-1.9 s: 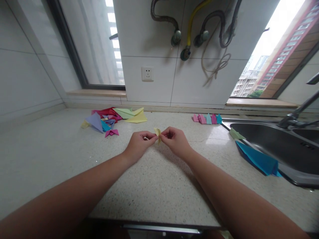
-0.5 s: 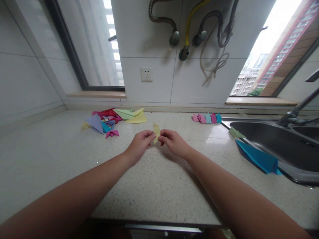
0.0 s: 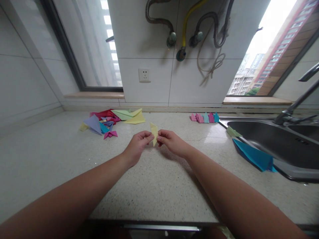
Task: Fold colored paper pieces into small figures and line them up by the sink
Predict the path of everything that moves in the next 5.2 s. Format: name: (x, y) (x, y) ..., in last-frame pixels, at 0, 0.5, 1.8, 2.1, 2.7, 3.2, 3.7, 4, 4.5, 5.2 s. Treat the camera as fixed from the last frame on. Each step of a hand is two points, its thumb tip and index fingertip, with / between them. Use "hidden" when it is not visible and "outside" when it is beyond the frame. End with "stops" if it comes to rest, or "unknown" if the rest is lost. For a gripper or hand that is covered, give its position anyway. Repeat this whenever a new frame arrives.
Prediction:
small yellow folded paper boat: (155, 133) (154, 134) (157, 139) (156, 139) (156, 134) (155, 132) (155, 132) (176, 118) (228, 128) (228, 131)
left hand: (154, 136)/(154, 139) (154, 136)/(154, 139) (155, 136)/(155, 136) (155, 136)/(155, 133) (154, 136)/(150, 134) (151, 134)/(150, 132) (151, 134)/(150, 132) (153, 135)/(151, 132) (155, 140)/(155, 140) (156, 141)/(156, 142)
right hand: (156, 138)/(156, 141) (156, 138)/(158, 141) (156, 134)/(159, 136) (155, 135)/(158, 138) (161, 136)/(162, 134) (165, 133)/(164, 133) (167, 135)/(166, 135) (185, 122)/(184, 122) (233, 132)/(235, 132) (231, 134)/(240, 135)

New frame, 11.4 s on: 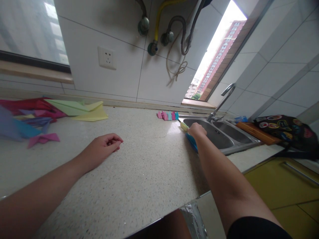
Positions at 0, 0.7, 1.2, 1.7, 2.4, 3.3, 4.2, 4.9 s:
small magenta folded paper figure: (44, 139) (44, 139) (44, 139) (44, 139) (44, 139) (44, 139) (46, 136) (119, 146)
left hand: (121, 144)/(122, 143) (121, 144)/(122, 143) (121, 144)/(122, 143) (122, 143)/(122, 143) (124, 143)/(124, 146) (115, 147)/(117, 144) (43, 139)/(53, 132) (118, 150)/(119, 145)
right hand: (187, 130)/(192, 128) (187, 130)/(193, 129) (187, 130)/(193, 129) (179, 122)/(181, 123) (124, 140)/(123, 139) (128, 144)/(123, 145) (128, 143)/(124, 144) (123, 151)/(118, 138)

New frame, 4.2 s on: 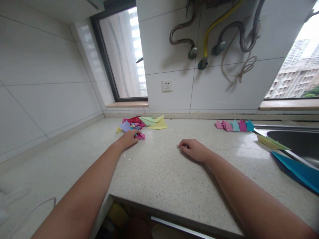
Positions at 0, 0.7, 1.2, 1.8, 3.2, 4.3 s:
small magenta folded paper figure: (140, 136) (176, 148) (176, 145) (174, 142) (173, 143) (173, 139)
left hand: (139, 138)/(142, 134) (176, 151)/(177, 147) (175, 145)/(177, 144) (174, 146)/(173, 138) (176, 148)/(175, 141) (173, 141)/(173, 138)
right hand: (183, 148)/(180, 149) (180, 153)/(175, 142) (177, 149)/(174, 144) (175, 147)/(174, 140) (178, 140)/(178, 144) (177, 142)/(179, 146)

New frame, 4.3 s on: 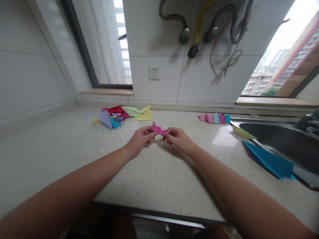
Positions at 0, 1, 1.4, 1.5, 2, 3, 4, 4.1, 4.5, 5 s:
small magenta folded paper figure: (159, 130) (157, 133) (160, 135) (160, 135) (159, 134) (160, 133) (160, 133) (160, 133) (161, 136) (161, 136)
left hand: (158, 133)/(159, 130) (158, 133)/(158, 132) (159, 134)/(158, 135) (159, 134)/(158, 135) (158, 133)/(156, 135) (160, 135)/(161, 134) (160, 135)/(159, 132) (160, 135)/(158, 134) (161, 136)/(156, 136) (161, 136)/(160, 138)

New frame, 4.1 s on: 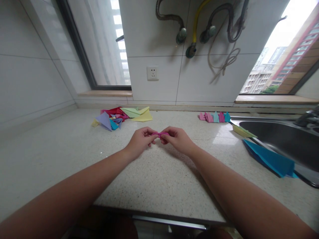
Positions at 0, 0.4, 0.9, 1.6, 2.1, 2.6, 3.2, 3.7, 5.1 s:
right hand: (161, 135)/(161, 136) (162, 136)/(163, 138) (162, 137)/(164, 141) (161, 136)/(163, 140) (161, 138)/(163, 144) (161, 135)/(162, 137) (162, 135)/(165, 139) (161, 135)/(165, 139) (163, 134)/(164, 136)

